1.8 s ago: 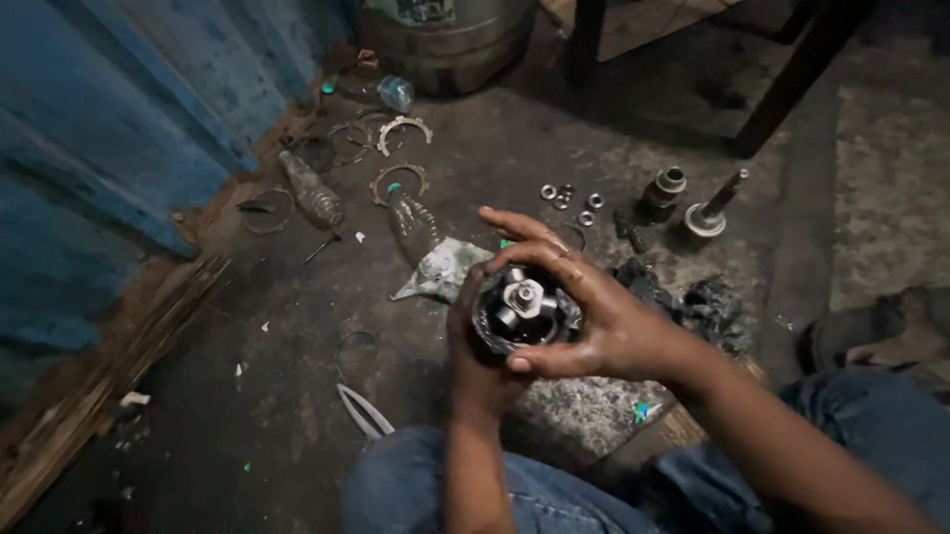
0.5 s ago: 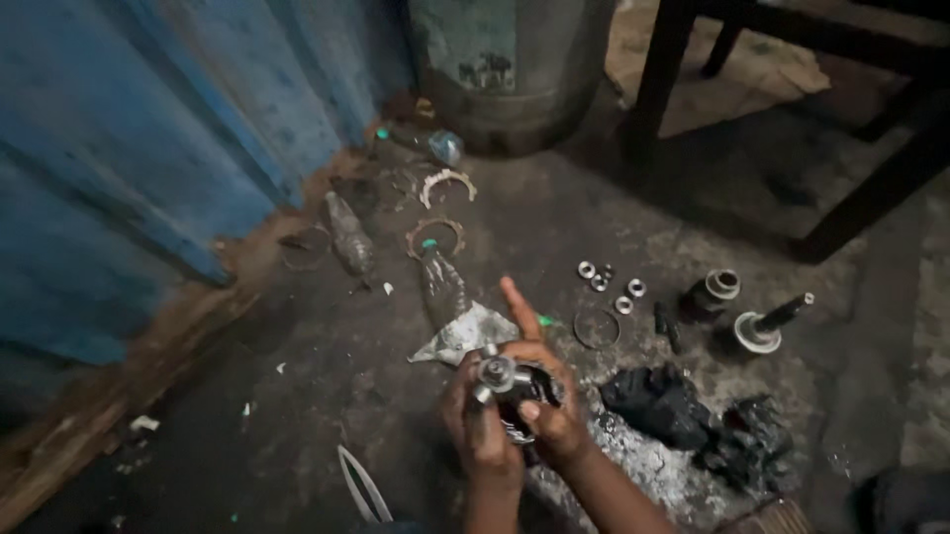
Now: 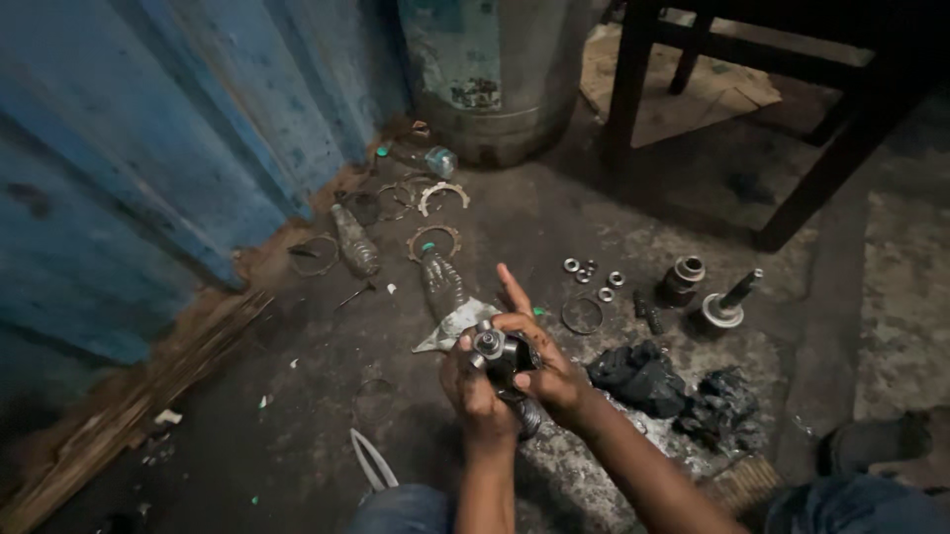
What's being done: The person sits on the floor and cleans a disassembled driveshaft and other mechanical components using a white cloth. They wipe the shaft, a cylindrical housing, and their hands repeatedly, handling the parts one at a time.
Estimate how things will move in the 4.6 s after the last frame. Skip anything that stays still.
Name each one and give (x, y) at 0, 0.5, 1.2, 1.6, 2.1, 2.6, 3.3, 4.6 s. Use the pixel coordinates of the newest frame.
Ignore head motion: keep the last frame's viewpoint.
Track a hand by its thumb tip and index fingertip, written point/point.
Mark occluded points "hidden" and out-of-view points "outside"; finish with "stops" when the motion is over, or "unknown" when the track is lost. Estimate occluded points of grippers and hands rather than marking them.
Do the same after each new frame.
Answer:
driveshaft with black rubber boots: (505, 365) (474, 360) (473, 362) (477, 370) (494, 364) (518, 355) (551, 363) (565, 400)
grease-stained white rag: (454, 325) (454, 325) (542, 363) (532, 382) (538, 406) (582, 337) (575, 366) (611, 394)
left hand: (453, 341)/(484, 326) (418, 323)/(459, 314) (415, 336)/(457, 319) (421, 345)/(460, 326) (443, 345)/(483, 324) (467, 332)/(494, 318) (523, 332)/(548, 325) (521, 399)/(563, 361)
right hand: (520, 378)/(483, 326) (564, 320)/(563, 293) (564, 352)/(564, 344) (537, 385)/(535, 357) (550, 415)/(536, 391) (619, 317)/(609, 313) (655, 391)/(665, 375) (649, 470)/(660, 481)

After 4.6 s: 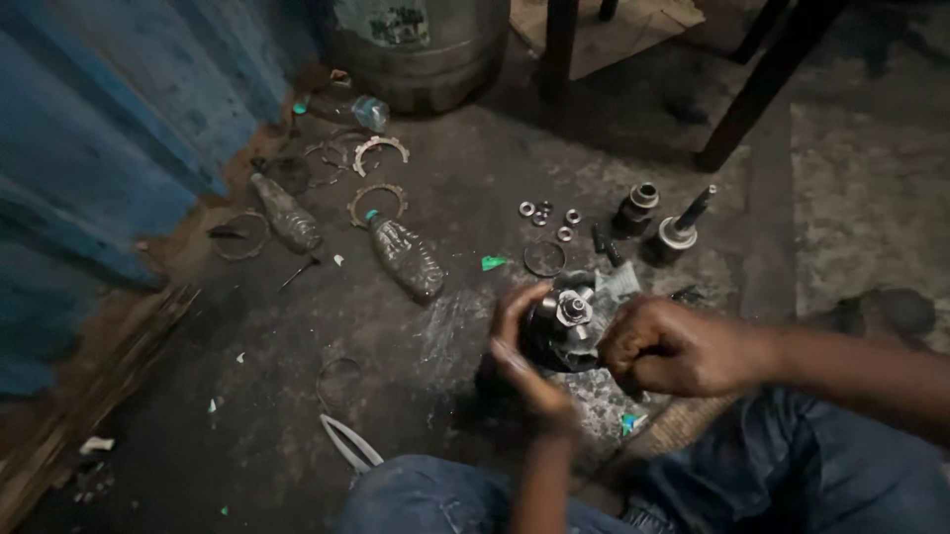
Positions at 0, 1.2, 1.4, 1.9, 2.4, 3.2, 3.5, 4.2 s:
driveshaft with black rubber boots: (549, 329) (552, 334) (527, 323) (520, 331) (380, 369) (373, 360) (380, 350) (422, 342)
grease-stained white rag: (606, 309) (638, 318) (600, 348) (567, 316) (527, 334) (572, 340) (546, 356) (497, 405)
left hand: (505, 336)/(539, 291) (594, 308)/(560, 287) (495, 324)/(510, 289) (482, 331)/(517, 293) (433, 361)/(434, 297) (394, 346)/(314, 381) (400, 341)/(321, 368) (371, 356)/(382, 316)
right hand: (639, 382)/(650, 389) (621, 330)/(550, 296) (537, 405)/(494, 386) (597, 366)/(563, 373) (609, 395)/(592, 382) (637, 364)/(639, 358) (606, 353)/(612, 352) (545, 363)/(508, 325)

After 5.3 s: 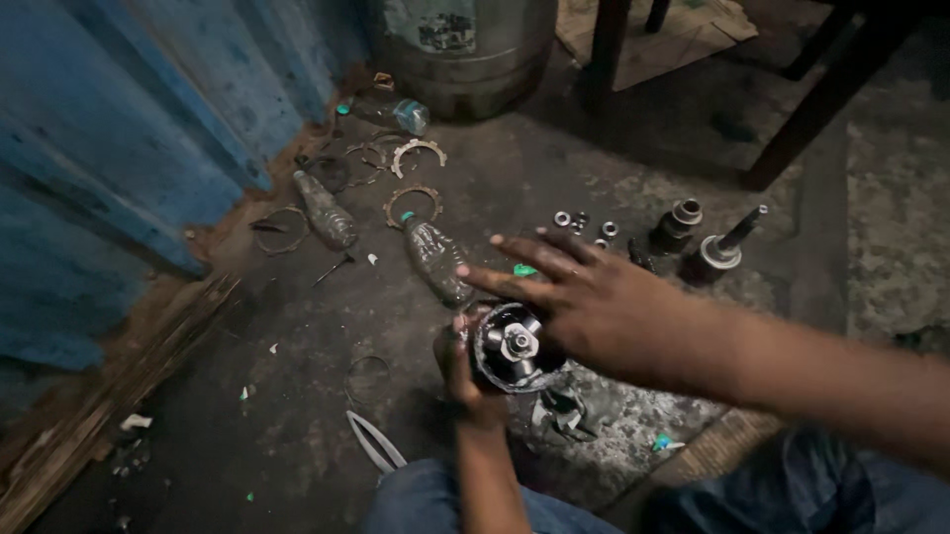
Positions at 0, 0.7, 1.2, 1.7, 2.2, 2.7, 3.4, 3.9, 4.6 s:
driveshaft with black rubber boots: (514, 350) (488, 335) (524, 319) (511, 326) (525, 321) (533, 343) (554, 325) (554, 343) (513, 332)
left hand: (451, 338)/(482, 316) (455, 380)/(456, 315) (566, 344)/(491, 278) (552, 314)/(478, 316) (573, 335)/(483, 293) (573, 328)/(501, 319) (604, 345)/(533, 286) (559, 334)/(526, 307) (550, 338)/(489, 320)
right hand: (560, 358)/(548, 361) (513, 398)/(482, 369) (586, 338)/(527, 349) (531, 395)/(502, 357) (577, 376)/(518, 355) (602, 383)/(540, 383) (628, 352)/(593, 349) (602, 433)/(564, 396) (558, 439)/(528, 373)

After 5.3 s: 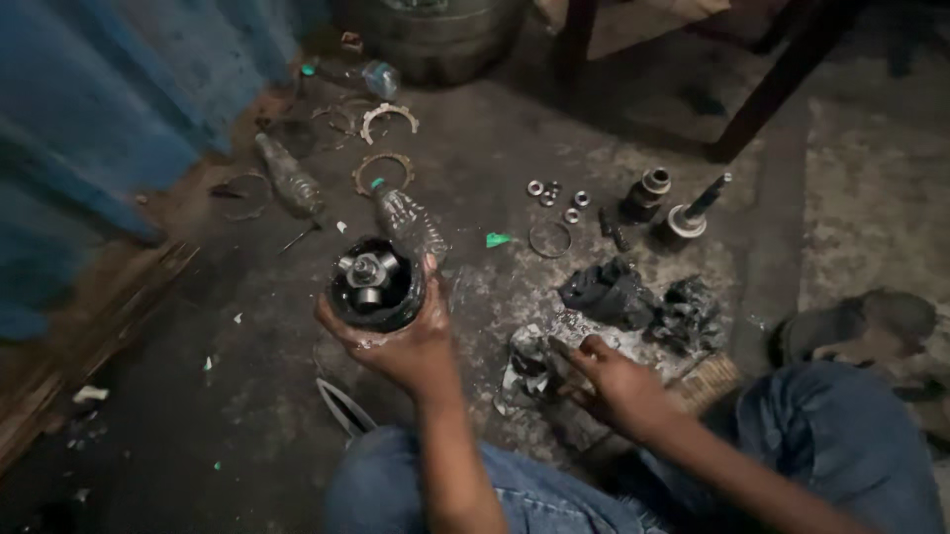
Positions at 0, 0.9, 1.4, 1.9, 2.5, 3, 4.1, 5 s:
driveshaft with black rubber boots: (376, 286) (383, 285) (387, 276) (387, 279) (365, 285) (412, 253) (501, 311) (501, 311)
clear plastic bag: hidden hidden hidden outside outside hidden (750, 356) (723, 378)
white striped cloth: hidden hidden hidden outside outside hidden (750, 356) (723, 380)
left hand: (437, 266)/(332, 280) (443, 268)/(352, 264) (448, 261)/(355, 259) (444, 265)/(336, 266) (395, 253)/(311, 242) (429, 230)/(416, 231) (655, 324)/(622, 290) (628, 290)/(612, 262)
right hand: (566, 392)/(559, 343) (547, 385)/(560, 351) (585, 426)/(582, 332) (575, 404)/(569, 384) (862, 256)/(931, 219) (905, 323)/outside (743, 319)/(725, 288) (713, 309)/(684, 326)

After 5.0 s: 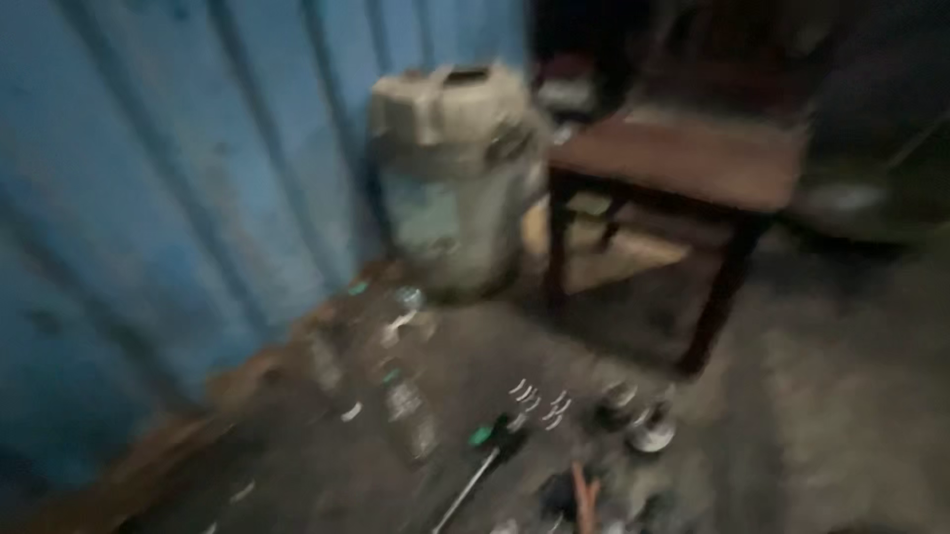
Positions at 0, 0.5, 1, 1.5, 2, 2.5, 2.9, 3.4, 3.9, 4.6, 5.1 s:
clear plastic bag: (559, 418) (557, 429) (539, 417) (536, 431) (496, 433) (497, 440) (510, 454) (497, 456) (532, 472) (536, 448) (569, 455)
white striped cloth: (560, 422) (558, 433) (540, 422) (532, 435) (502, 434) (503, 439) (513, 456) (504, 454) (540, 469) (541, 413) (574, 445)
left hand: (516, 356)/(514, 336) (547, 413)/(531, 404) (490, 395)/(494, 396) (473, 392)/(481, 408) (452, 387)/(461, 407) (451, 387)/(457, 415) (466, 395)/(472, 419) (458, 398)/(466, 414) (522, 441)/(503, 416) (533, 420)/(516, 415) (566, 410)/(540, 414)
right hand: (610, 380)/(594, 397) (600, 383)/(585, 382) (594, 408)/(590, 383) (593, 401)/(592, 383) (563, 468)/(555, 451) (551, 483)/(550, 474) (553, 449)/(554, 435) (543, 466)/(540, 443) (539, 414)/(550, 419) (556, 424)/(575, 416) (597, 417)/(612, 409)

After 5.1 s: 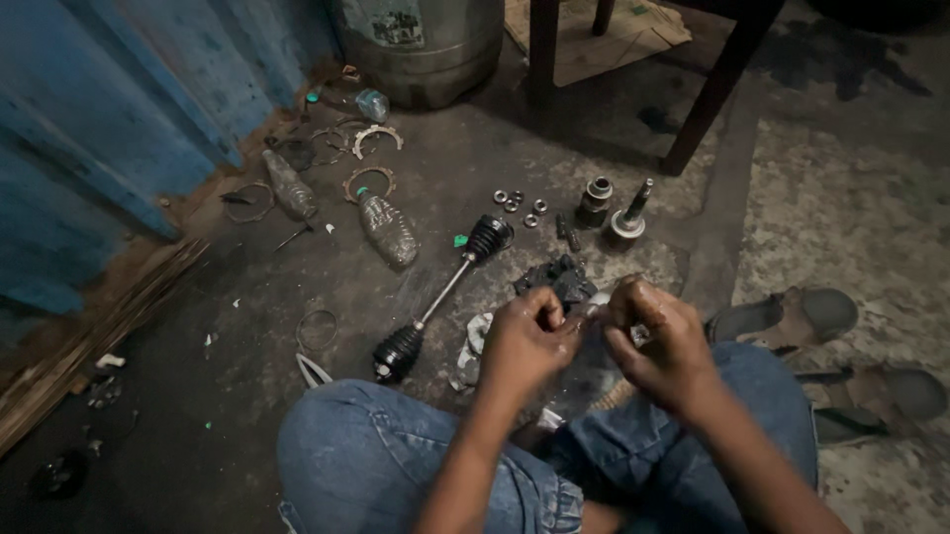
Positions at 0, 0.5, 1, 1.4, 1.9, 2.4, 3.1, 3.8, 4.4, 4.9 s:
clear plastic bag: (585, 356) (604, 324) (594, 347) (592, 344) (575, 352) (545, 346) (634, 374) (483, 370) (475, 373) (472, 370)
white striped cloth: (585, 356) (598, 315) (590, 338) (589, 329) (574, 341) (587, 332) (720, 298) (667, 289) (728, 285) (765, 321)
left hand: (578, 324)/(551, 328) (590, 332)/(572, 303) (586, 330)/(574, 320) (567, 338)/(559, 322) (547, 349)/(536, 305) (442, 341)/(436, 329) (588, 337)/(607, 325) (451, 339)/(449, 332) (428, 348)/(428, 340) (419, 330)/(424, 334)
right hand: (609, 330)/(625, 322) (628, 332)/(644, 322) (597, 325)/(611, 320) (621, 328)/(634, 306) (612, 352)/(603, 330) (693, 335)/(686, 313) (715, 377)/(710, 351) (619, 324)/(643, 274) (768, 277)/(758, 270) (854, 329)/(837, 310)

